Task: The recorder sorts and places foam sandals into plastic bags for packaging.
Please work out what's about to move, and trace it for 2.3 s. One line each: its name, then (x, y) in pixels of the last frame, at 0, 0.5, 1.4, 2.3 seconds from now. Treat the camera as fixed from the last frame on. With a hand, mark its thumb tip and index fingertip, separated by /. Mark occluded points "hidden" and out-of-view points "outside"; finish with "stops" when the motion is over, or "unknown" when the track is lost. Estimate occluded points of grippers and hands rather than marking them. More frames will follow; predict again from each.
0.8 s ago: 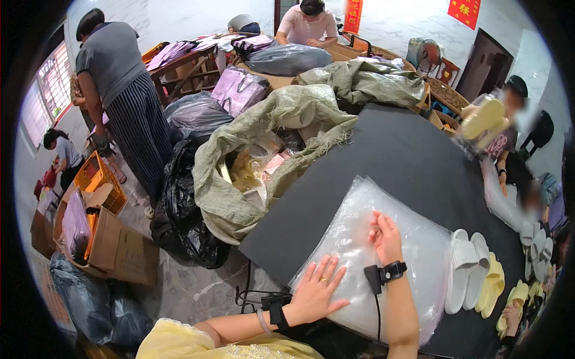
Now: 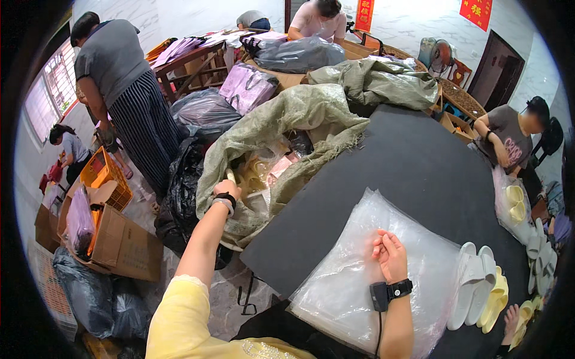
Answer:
yellow foam sandals in clear plastic bag: (239, 180) (262, 151) (403, 190) (403, 190)
left hand: (241, 190)/(229, 192) (244, 163)/(235, 154) (257, 210)/(252, 189) (277, 183)/(271, 184)

